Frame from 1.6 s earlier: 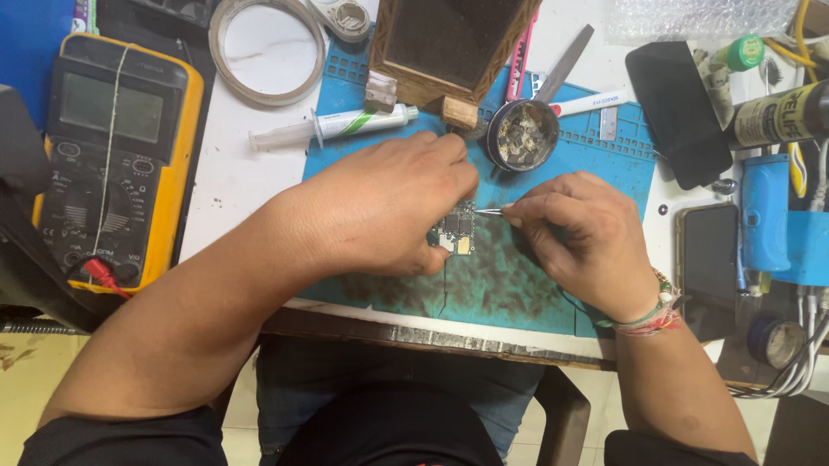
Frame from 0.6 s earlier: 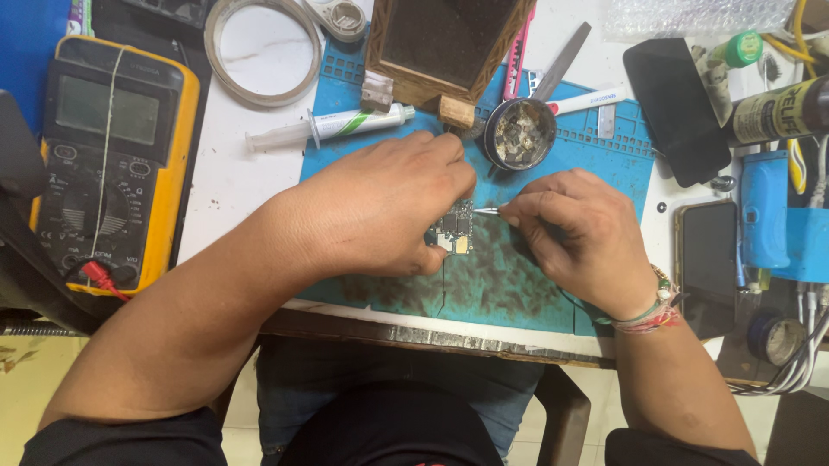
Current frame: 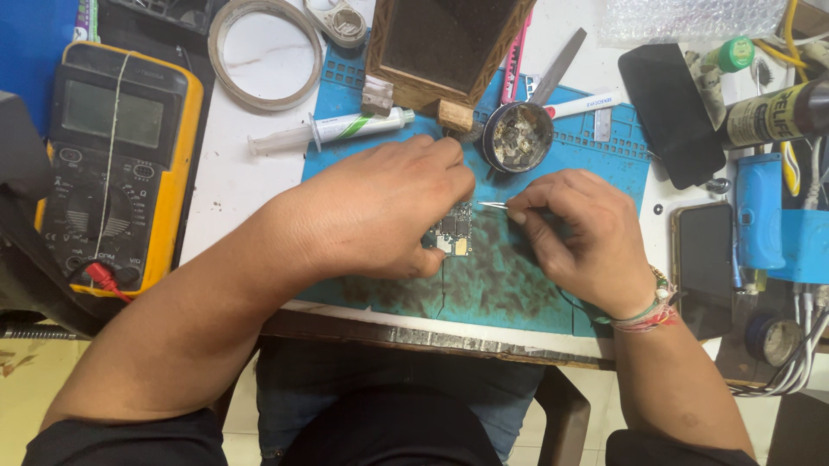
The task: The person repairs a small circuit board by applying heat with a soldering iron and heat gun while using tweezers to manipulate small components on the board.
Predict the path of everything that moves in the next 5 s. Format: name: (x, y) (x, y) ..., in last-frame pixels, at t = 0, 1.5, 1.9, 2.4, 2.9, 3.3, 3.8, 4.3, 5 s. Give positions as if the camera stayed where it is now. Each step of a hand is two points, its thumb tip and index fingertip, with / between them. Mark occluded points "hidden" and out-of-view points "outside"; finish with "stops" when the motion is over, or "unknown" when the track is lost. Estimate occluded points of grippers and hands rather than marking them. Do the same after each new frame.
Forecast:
small green circuit board: (452, 229) (450, 224) (449, 224) (451, 224) (449, 233) (456, 272) stops
metal tweezers: (500, 206) (491, 207) (490, 205) (492, 212) (524, 180) (588, 193) (569, 225) (578, 292) (597, 422)
black and yellow hot air gun: hidden hidden hidden hidden outside outside outside (510, 324) (442, 315)
left hand: (430, 260)/(444, 203) (439, 248)/(433, 188) (440, 250)/(434, 188) (448, 242)/(442, 184) (430, 264)/(445, 188) (171, 330)/(103, 299) outside (427, 395)/(406, 356) (390, 435)/(364, 326)
right hand: (520, 214)/(521, 207) (511, 220)/(506, 210) (510, 217)/(506, 208) (514, 222)/(509, 215) (546, 199)/(529, 190) (570, 188)/(571, 134) (526, 203)/(521, 178) (458, 361)/(452, 368) (519, 353)/(587, 355)

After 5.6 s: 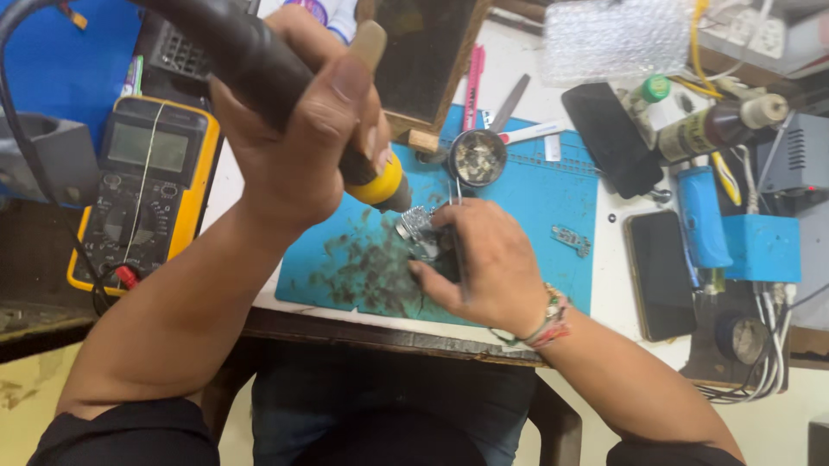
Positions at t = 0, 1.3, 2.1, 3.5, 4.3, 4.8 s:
metal tweezers: (461, 239) (497, 237) (488, 246) (488, 245) (492, 244) (485, 254)
black and yellow hot air gun: (324, 129) (337, 144) (346, 147) (340, 146) (344, 150) (346, 153)
left hand: (351, 69)/(340, 99) (407, 121)/(390, 150) (421, 130)/(396, 167) (419, 132)/(394, 167) (429, 134)/(397, 167) (436, 136)/(399, 177)
right hand: (418, 269)/(437, 220) (456, 241)/(458, 226) (447, 253)/(446, 238) (458, 233)/(455, 214) (451, 252)/(454, 237) (447, 260)/(445, 242)

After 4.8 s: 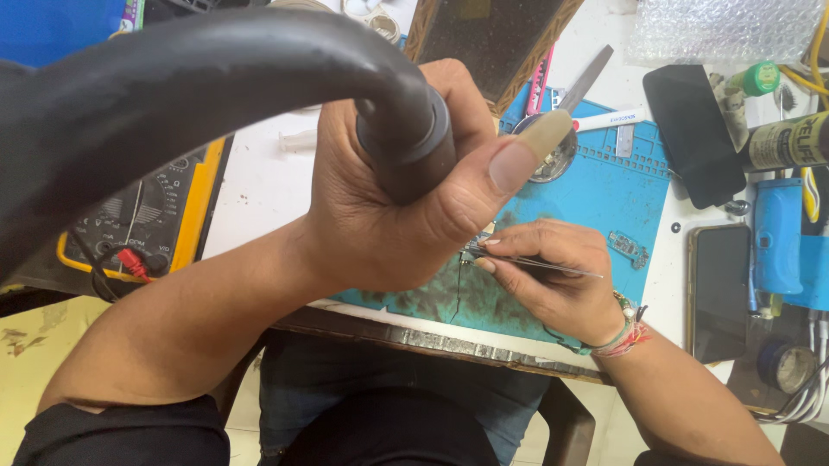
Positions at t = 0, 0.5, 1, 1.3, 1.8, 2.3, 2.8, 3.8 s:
left hand: (531, 148)/(474, 193) (530, 152)/(475, 192) (527, 150)/(478, 182) (523, 149)/(473, 187) (524, 148)/(476, 180) (523, 145)/(476, 182) (515, 144)/(473, 181) (516, 145)/(470, 181)
right hand: (489, 264)/(490, 247) (487, 264)/(488, 247) (495, 268)/(501, 263) (497, 257)/(502, 248) (493, 256)/(497, 241) stops

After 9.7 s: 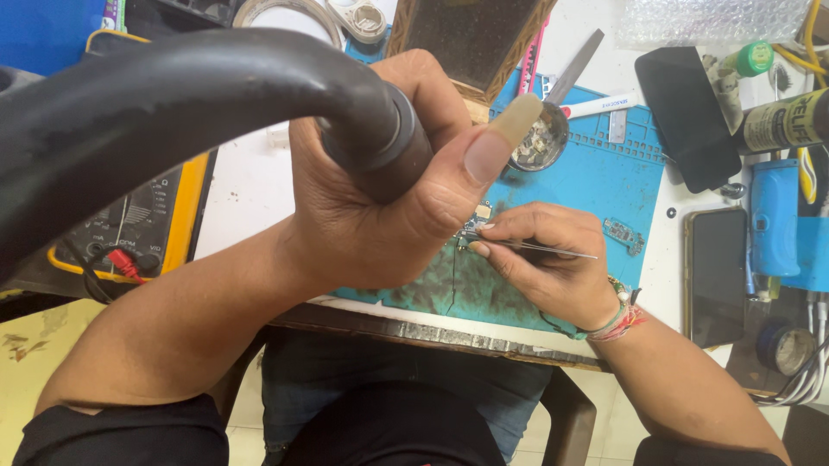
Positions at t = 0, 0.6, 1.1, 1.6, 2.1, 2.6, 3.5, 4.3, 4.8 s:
black and yellow hot air gun: (383, 155) (384, 157) (389, 163) (387, 158) (379, 144) (378, 137) (382, 146) stops

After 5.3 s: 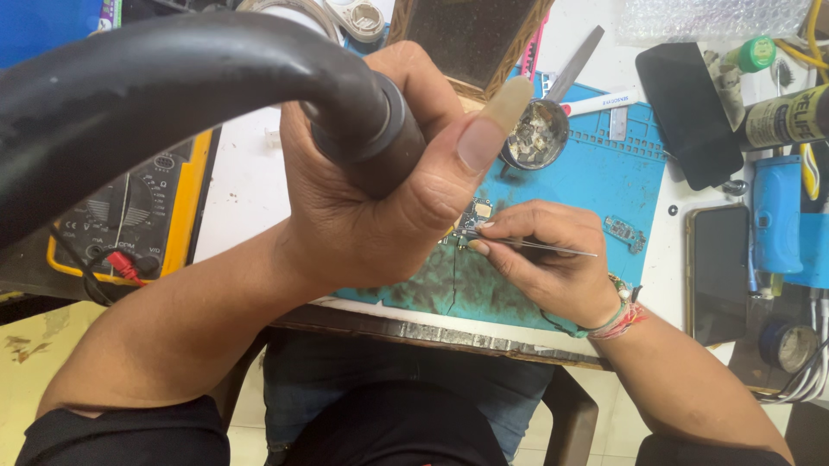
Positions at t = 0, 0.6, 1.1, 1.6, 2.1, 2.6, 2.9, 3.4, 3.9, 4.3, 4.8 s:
small green circuit board: (468, 224) (468, 224) (468, 224) (468, 224) (468, 224) (468, 224) (468, 224) (467, 233) (439, 239) (468, 260) (468, 260)
metal tweezers: (532, 245) (548, 229) (552, 207) (559, 200) (552, 206) (551, 213) (552, 208) (606, 193) (622, 155) (621, 165) (625, 173)
black and yellow hot air gun: (374, 146) (344, 140) (337, 142) (297, 195) (118, 193) outside outside outside outside outside hidden
left hand: (484, 132)/(447, 163) (458, 109)/(427, 152) (447, 102)/(416, 149) (378, 142)/(374, 173) outside outside/(40, 222) (245, 299)/(264, 266) (441, 270)/(445, 196) (433, 276)/(394, 233) (478, 258)/(453, 190) (532, 183)/(516, 109)
right hand: (485, 246)/(486, 230) (498, 229)/(505, 216) (510, 207)/(518, 193) (514, 199)/(525, 186) (508, 207)/(518, 193) (505, 212)/(517, 199) (511, 205)/(522, 188) (564, 183)/(578, 163) (591, 147)/(597, 131) (580, 154)/(588, 144) (582, 158)/(591, 157)

